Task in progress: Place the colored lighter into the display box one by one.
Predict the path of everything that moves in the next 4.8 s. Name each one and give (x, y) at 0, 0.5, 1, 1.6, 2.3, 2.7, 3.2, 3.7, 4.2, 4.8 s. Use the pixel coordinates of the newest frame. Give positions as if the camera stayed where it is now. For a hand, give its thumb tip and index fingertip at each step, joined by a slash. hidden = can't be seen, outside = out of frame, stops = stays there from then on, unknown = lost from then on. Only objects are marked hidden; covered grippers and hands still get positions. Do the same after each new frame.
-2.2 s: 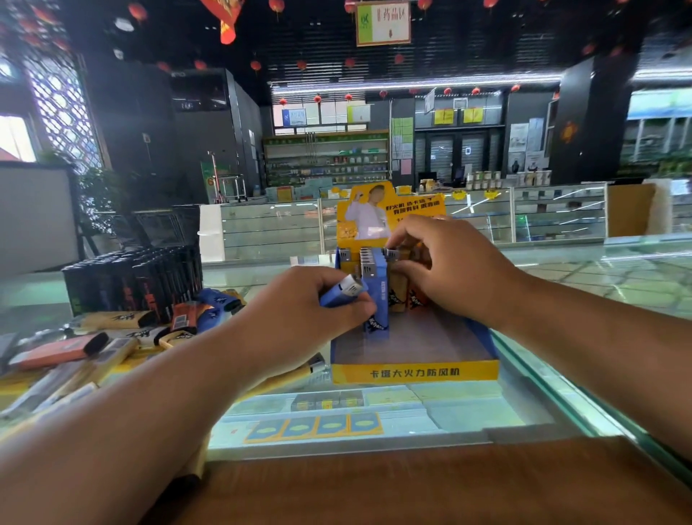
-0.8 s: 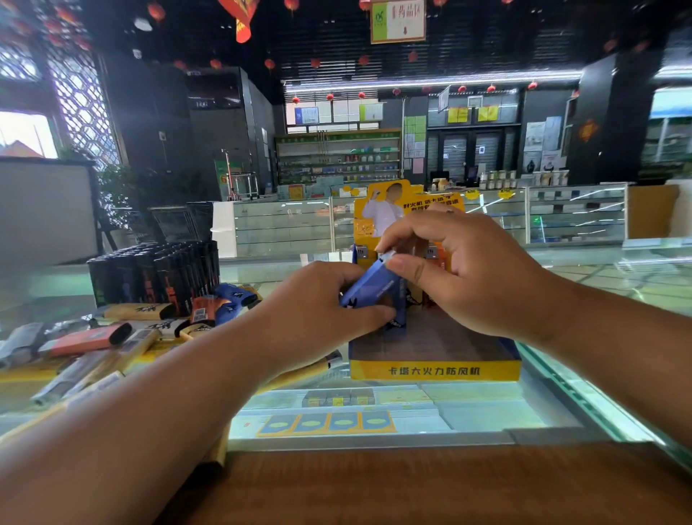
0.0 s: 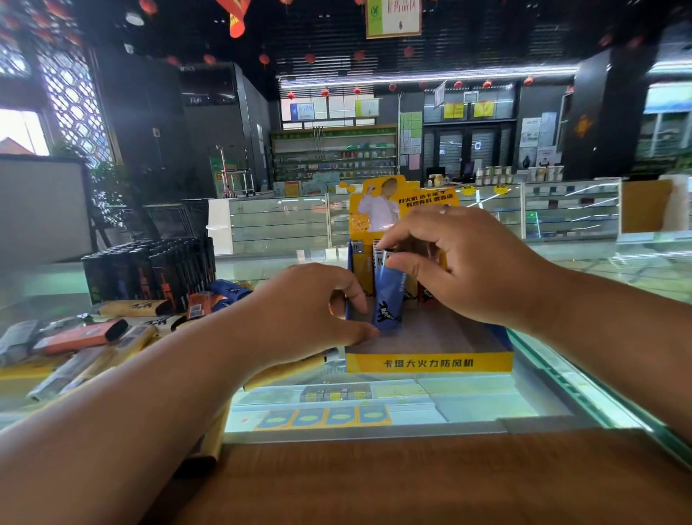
blue lighter: (389, 290) (391, 298) (383, 272) stops
yellow lighter: hidden hidden hidden hidden hidden hidden hidden (226, 423) (316, 308) (418, 196)
yellow lighter: hidden hidden (291, 363) (291, 363) (308, 352) (301, 349) (207, 295) (210, 404) (274, 306) (345, 179)
left hand: (381, 330)/(365, 316) (384, 328)/(367, 319) (347, 290)/(336, 298) (287, 371)/(282, 331) (289, 355)/(304, 321) (287, 334)/(289, 337) (192, 306)/(236, 293) (210, 401)/(253, 377) (300, 330)/(280, 337) (362, 201)/(374, 226)
right hand: (387, 256)/(378, 245) (384, 275)/(369, 251) (364, 270)/(354, 232) (306, 400)/(284, 337) (322, 395)/(273, 306) (318, 386)/(277, 309) (321, 391)/(280, 322) (315, 389)/(276, 343) (330, 349)/(306, 274) (419, 183)/(429, 182)

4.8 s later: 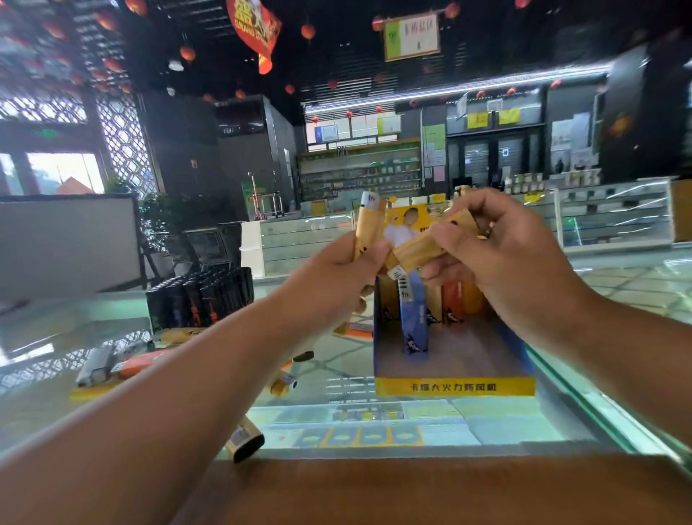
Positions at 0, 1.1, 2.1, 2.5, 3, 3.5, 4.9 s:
yellow lighter: (430, 246) (456, 271) (430, 304) (430, 306) (430, 306) hidden hidden
yellow lighter: (368, 227) (366, 263) (358, 274) (365, 273) (387, 297) (431, 275) (427, 315)
left hand: (384, 240)/(397, 260) (371, 286)/(382, 290) (373, 271)/(381, 299) (376, 256)/(391, 305) (396, 265)/(409, 324) (398, 275)/(406, 328) (325, 223)/(364, 239)
right hand: (434, 224)/(443, 223) (441, 249)/(433, 228) (423, 283)/(423, 272) (433, 256)/(420, 257) (399, 270)/(398, 271) (442, 231)/(430, 229) (401, 299)/(402, 287)

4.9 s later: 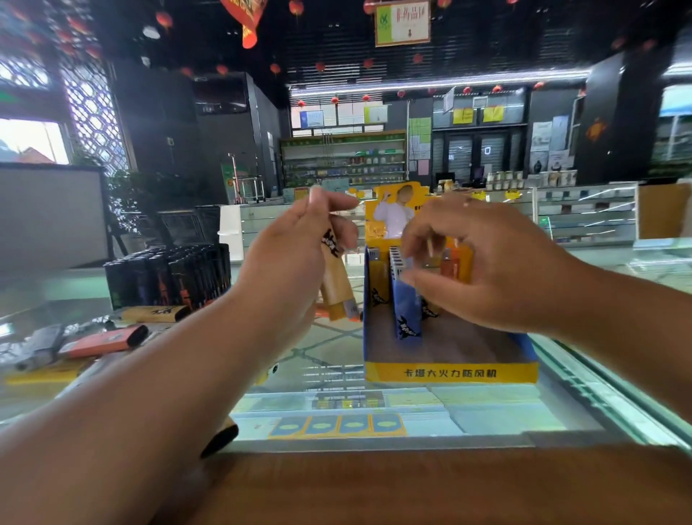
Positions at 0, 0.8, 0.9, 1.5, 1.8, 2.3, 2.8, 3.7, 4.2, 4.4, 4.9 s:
yellow lighter: (336, 276) (336, 271) (336, 264) (411, 226) (439, 238) (439, 286) (437, 292) stops
left hand: (317, 188)/(360, 208) (306, 188)/(333, 211) (305, 188)/(331, 206) (383, 232)/(383, 259) (419, 273)/(407, 288) (408, 313)/(394, 318) (407, 315)/(392, 318) (176, 392)/(197, 316) (122, 464)/(165, 373) (135, 456)/(184, 362) (183, 444)/(212, 381)
right hand: (400, 275)/(403, 261) (358, 314)/(342, 302) (354, 330)/(333, 312) (426, 209)/(418, 194) (449, 190)/(423, 177) (430, 251)/(417, 249) (424, 270)/(422, 259) (244, 339)/(256, 265) (181, 398)/(200, 330) (199, 364)/(216, 309) (242, 311)/(249, 280)

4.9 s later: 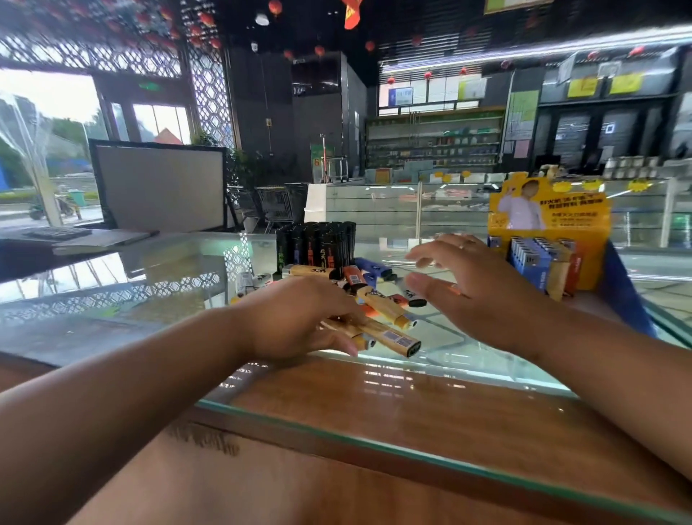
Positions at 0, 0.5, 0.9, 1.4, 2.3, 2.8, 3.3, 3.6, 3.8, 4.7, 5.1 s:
yellow lighter: hidden hidden hidden hidden (410, 273) (476, 241) (576, 237) (566, 267) (562, 276) (566, 286) (566, 286)
yellow lighter: hidden hidden hidden hidden (414, 254) (457, 216) (516, 216) (510, 231) (508, 236) (534, 247) (552, 235)
left hand: (362, 356)/(368, 322) (401, 348)/(406, 317) (406, 344)/(401, 328) (394, 327)/(386, 325) (412, 285)/(409, 273) (482, 223)/(452, 251) (546, 211)/(496, 250) (539, 230)/(488, 263) (533, 235)/(486, 266) (538, 260)/(513, 275) (546, 244)/(530, 259)
right hand: (407, 273)/(401, 252) (417, 277)/(410, 279) (430, 289)/(415, 291) (436, 290)/(414, 296) (426, 252)/(417, 244) (487, 200)/(485, 192) (581, 195)/(569, 188) (566, 237)/(560, 226) (560, 246)/(559, 235) (545, 243)/(531, 230) (577, 221)/(571, 221)

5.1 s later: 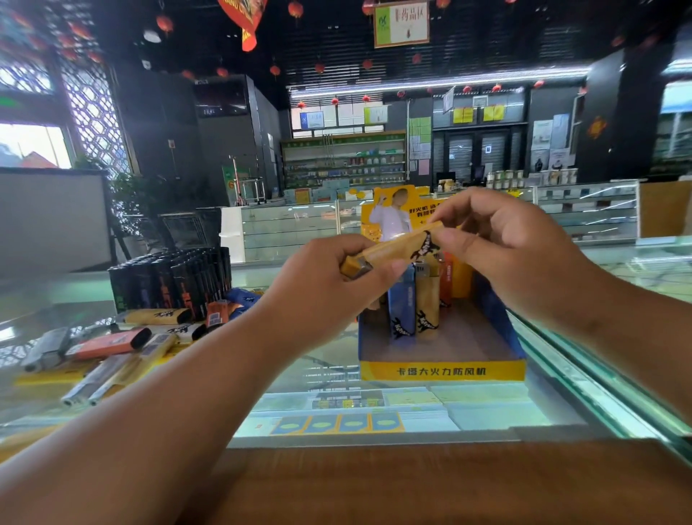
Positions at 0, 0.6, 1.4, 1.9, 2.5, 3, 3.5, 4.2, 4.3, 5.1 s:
yellow lighter: (400, 248) (422, 269) (433, 291) (431, 306) (432, 319) (432, 319) (432, 319) (432, 319) (432, 319) hidden
yellow lighter: (351, 266) (358, 259) (356, 277) (355, 270) (384, 289) (422, 263) (433, 253) (443, 295) (444, 287) (433, 310)
left hand: (404, 258)/(393, 276) (416, 264)/(410, 268) (402, 279)/(398, 293) (396, 254)/(402, 289) (398, 228)/(398, 270) (410, 257)/(403, 264) (411, 265)/(403, 265) (413, 297)/(408, 262) (405, 292)/(400, 272) (390, 325)/(378, 318)
right hand: (431, 230)/(425, 231) (409, 282)/(411, 271) (425, 281)/(428, 245) (422, 292)/(425, 272) (406, 307)/(410, 300) (423, 260)/(420, 254) (437, 243)/(431, 249) (422, 300)/(409, 243) (424, 288)/(416, 239) (420, 298)/(434, 268)

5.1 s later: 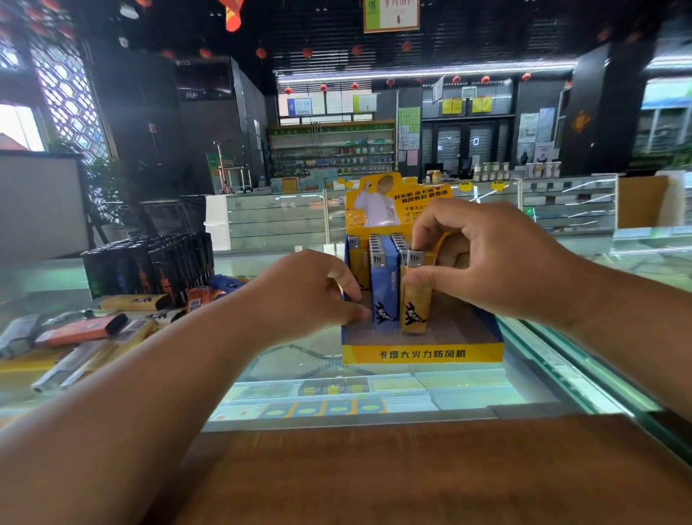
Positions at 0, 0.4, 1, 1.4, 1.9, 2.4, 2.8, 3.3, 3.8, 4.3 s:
yellow lighter: hidden hidden hidden hidden (100, 360) (100, 360) (100, 360) (129, 335) (171, 288) (259, 248)
white lighter: hidden hidden hidden hidden (49, 375) (49, 375) (90, 364) (142, 349) (197, 334) (337, 233)
left hand: (373, 309)/(362, 302) (372, 310)/(359, 304) (347, 281)/(340, 262) (206, 346)/(200, 301) (79, 404)/(81, 349) (48, 409)/(17, 403) (138, 323)/(104, 328) (136, 358)/(133, 323) (234, 313)/(225, 308) (317, 251)/(319, 264)
right hand: (403, 282)/(417, 252) (404, 275)/(410, 256) (384, 286)/(394, 213) (253, 340)/(284, 272) (143, 409)/(174, 333) (148, 412)/(153, 335) (153, 409)/(162, 339) (163, 395)/(174, 328) (210, 274)/(211, 260) (356, 206)/(354, 208)

